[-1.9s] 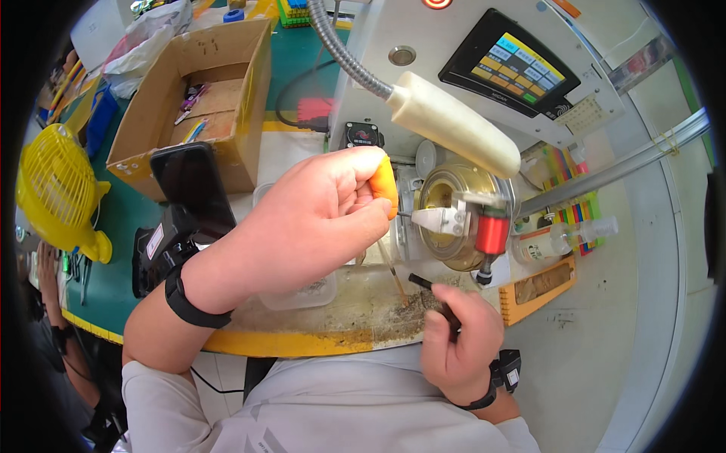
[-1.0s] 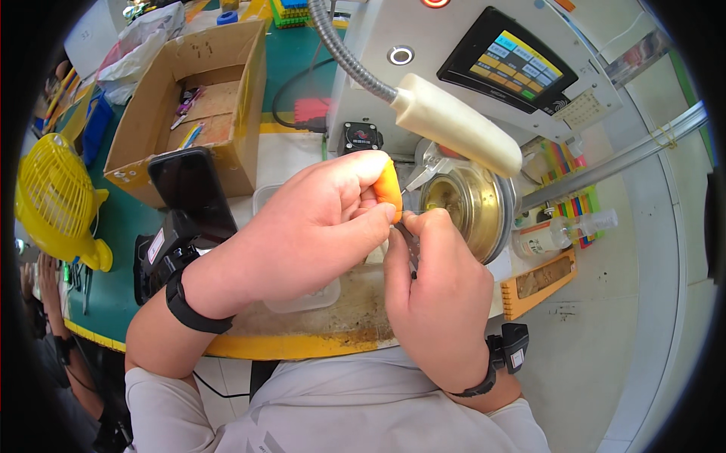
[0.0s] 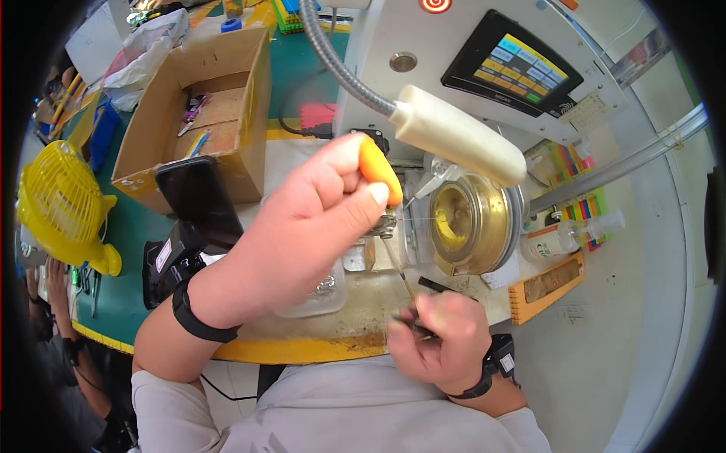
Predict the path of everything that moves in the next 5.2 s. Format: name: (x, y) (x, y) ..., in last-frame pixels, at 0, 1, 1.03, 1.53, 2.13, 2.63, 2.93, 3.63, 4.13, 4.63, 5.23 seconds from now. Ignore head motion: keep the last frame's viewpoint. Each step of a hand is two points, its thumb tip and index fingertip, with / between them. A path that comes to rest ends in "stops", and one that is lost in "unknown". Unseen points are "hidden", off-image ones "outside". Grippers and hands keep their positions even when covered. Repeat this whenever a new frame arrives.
small white glue bottle with needle tip: (606, 224) (606, 224) (606, 224) (606, 224) (606, 224) (606, 224) (606, 224) (620, 229) (576, 274) (531, 305) (510, 299)
grey metal thread snips: (417, 325) (415, 295) (417, 295) (437, 302) stops
left hand: (385, 198)/(392, 190) (190, 116)/(185, 53) (190, 116)/(185, 51) (349, 251)/(370, 193) (338, 252)/(368, 209) (367, 273)/(381, 273) (363, 287)/(384, 285) (370, 288)/(387, 292) (369, 291)/(392, 294) (383, 304)/(401, 298) (388, 314)/(395, 318)
right hand: (388, 314)/(416, 297) (422, 298)/(430, 288) (424, 299)/(431, 290) (378, 269)/(381, 248) (392, 244)/(389, 241) (386, 272)/(382, 265) (486, 307)/(496, 307) (625, 239)/(618, 234) (608, 272)/(587, 256) (512, 356)/(554, 306) (517, 370)/(552, 307)

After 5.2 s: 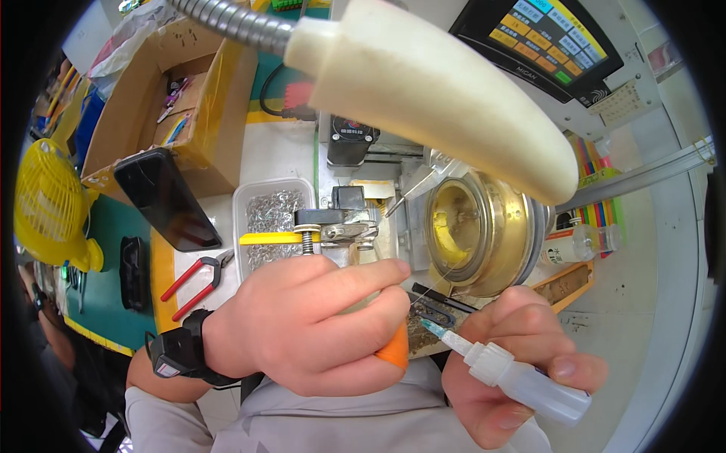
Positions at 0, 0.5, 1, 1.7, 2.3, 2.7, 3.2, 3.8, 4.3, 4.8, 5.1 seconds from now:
small white glue bottle with needle tip: (524, 384) (520, 384) (519, 384) (609, 366) (642, 238) (625, 234) stops
slim black utility knife: (445, 299) (445, 299) (445, 299) (445, 299) (445, 299) (445, 299) (461, 305) (532, 314) (516, 306) (510, 323) (505, 336)
left hand: (369, 337)/(374, 348) (371, 342)/(376, 354) (373, 346)/(375, 358) (377, 343)/(378, 352) (360, 327)/(365, 317) (368, 312)/(364, 325) (373, 328)/(368, 333) (369, 323)/(373, 334) (369, 328)/(400, 303) (367, 334)/(395, 310) (365, 333)/(376, 331)
right hand: (514, 434)/(572, 363) (492, 428)/(570, 354) (498, 431)/(577, 358) (619, 399)/(643, 341) (647, 234)/(643, 232) (494, 296)/(505, 285) (462, 317)/(468, 306) (526, 338)/(527, 294) (463, 330)/(495, 284) (444, 350)/(483, 301) (445, 367)/(485, 320)

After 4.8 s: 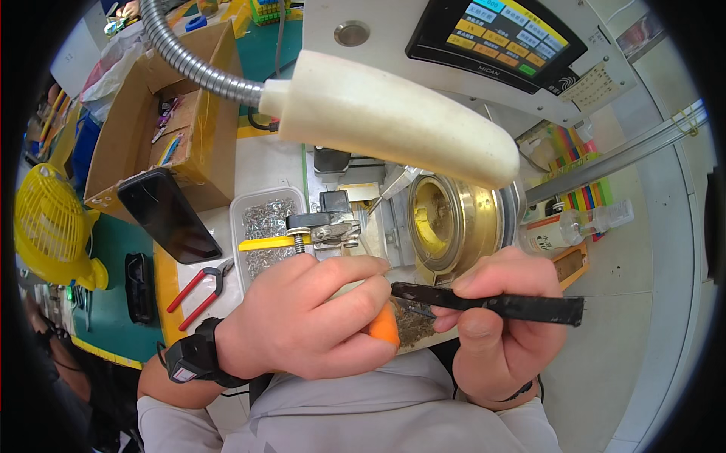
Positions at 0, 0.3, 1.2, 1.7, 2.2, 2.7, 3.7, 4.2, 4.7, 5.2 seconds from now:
slim black utility knife: (488, 302) (484, 314) (451, 286) stops
left hand: (362, 326)/(384, 301) (361, 326)/(368, 322) (364, 234)/(373, 223) (374, 226)/(383, 209) (436, 353)/(433, 336) (399, 372)/(404, 371) (106, 231)/(118, 234) (162, 249)/(165, 243) (406, 369)/(393, 367) (419, 373)/(409, 367)
right hand: (428, 331)/(462, 285) (430, 346)/(464, 301) (465, 230)/(462, 214) (439, 219)/(435, 211) (467, 337)/(481, 333) (530, 210)/(515, 214) unknown

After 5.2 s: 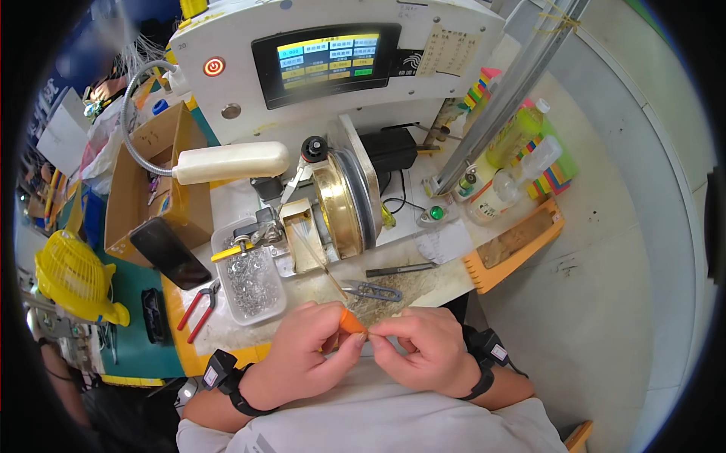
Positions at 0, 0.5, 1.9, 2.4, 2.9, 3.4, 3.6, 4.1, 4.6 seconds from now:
left hand: (363, 343)/(352, 338) (365, 349)/(362, 340) (454, 313)/(465, 280) (482, 301)/(491, 270) (478, 300)/(492, 271) (478, 302)/(494, 271) (477, 306)/(491, 264) (463, 312)/(470, 281) (463, 312)/(472, 283)
right hand: (373, 338)/(377, 327) (392, 338)/(391, 330) (509, 283)/(506, 283) (497, 278)/(494, 279) (493, 279)/(490, 280) (501, 279)/(501, 277) (508, 275)/(513, 270) stops

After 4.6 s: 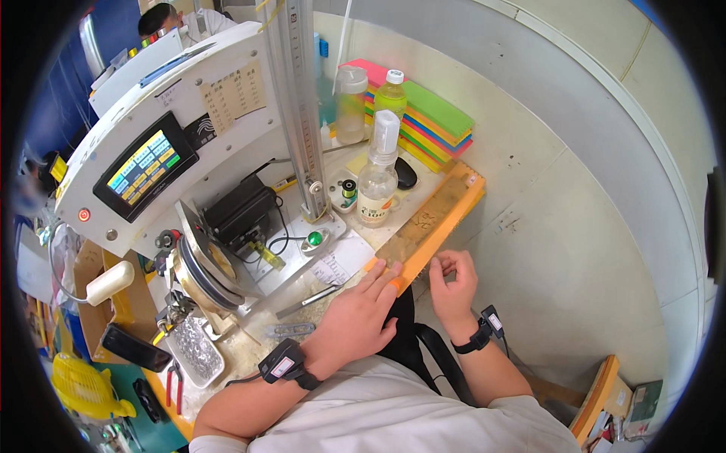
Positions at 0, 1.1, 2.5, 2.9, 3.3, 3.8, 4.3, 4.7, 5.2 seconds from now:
left hand: (393, 319)/(391, 288) (369, 357)/(357, 338) (310, 384)/(313, 360) (315, 384)/(317, 363) (258, 365)/(236, 322) (222, 338)/(206, 295) (283, 335)/(288, 328) (284, 334)/(284, 329) (290, 332)/(292, 327)
right hand: (436, 260)/(440, 258) (467, 55)/(457, 52) (351, 145)/(350, 148) (340, 183)/(343, 185) (312, 204)/(315, 202) (257, 279)/(258, 282) (287, 369)/(292, 364) (319, 194)/(314, 195) (331, 187)/(329, 190)

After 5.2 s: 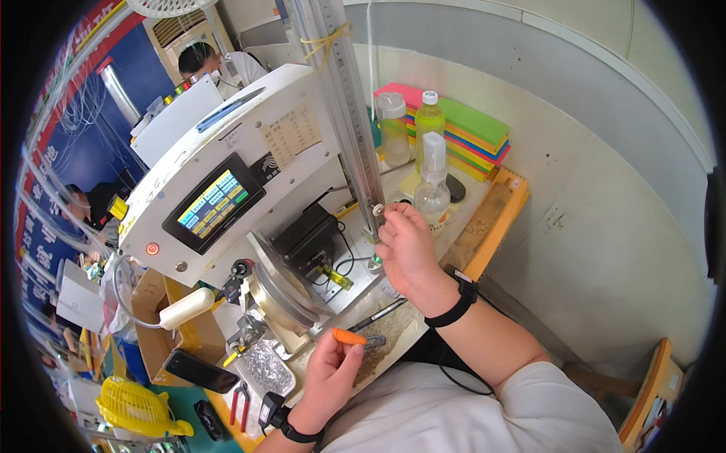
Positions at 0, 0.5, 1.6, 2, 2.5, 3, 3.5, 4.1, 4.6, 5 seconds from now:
left hand: (361, 346)/(362, 340) (333, 362)/(314, 334) (282, 309)/(296, 306) (280, 353)/(284, 359) (283, 375)/(289, 373) (278, 373)/(284, 374) (305, 384)/(305, 381) (292, 376)/(286, 374) (287, 374)/(281, 371) (288, 380)/(282, 377)
right hand: (388, 208)/(388, 211) (383, 215)/(386, 213) (297, 289)/(292, 289) (365, 288)/(364, 294) (481, 368)/(471, 348) (513, 375)/(511, 372) (383, 395)/(375, 392) (317, 411)/(309, 410) (321, 401)/(319, 398) (320, 397)/(319, 394)

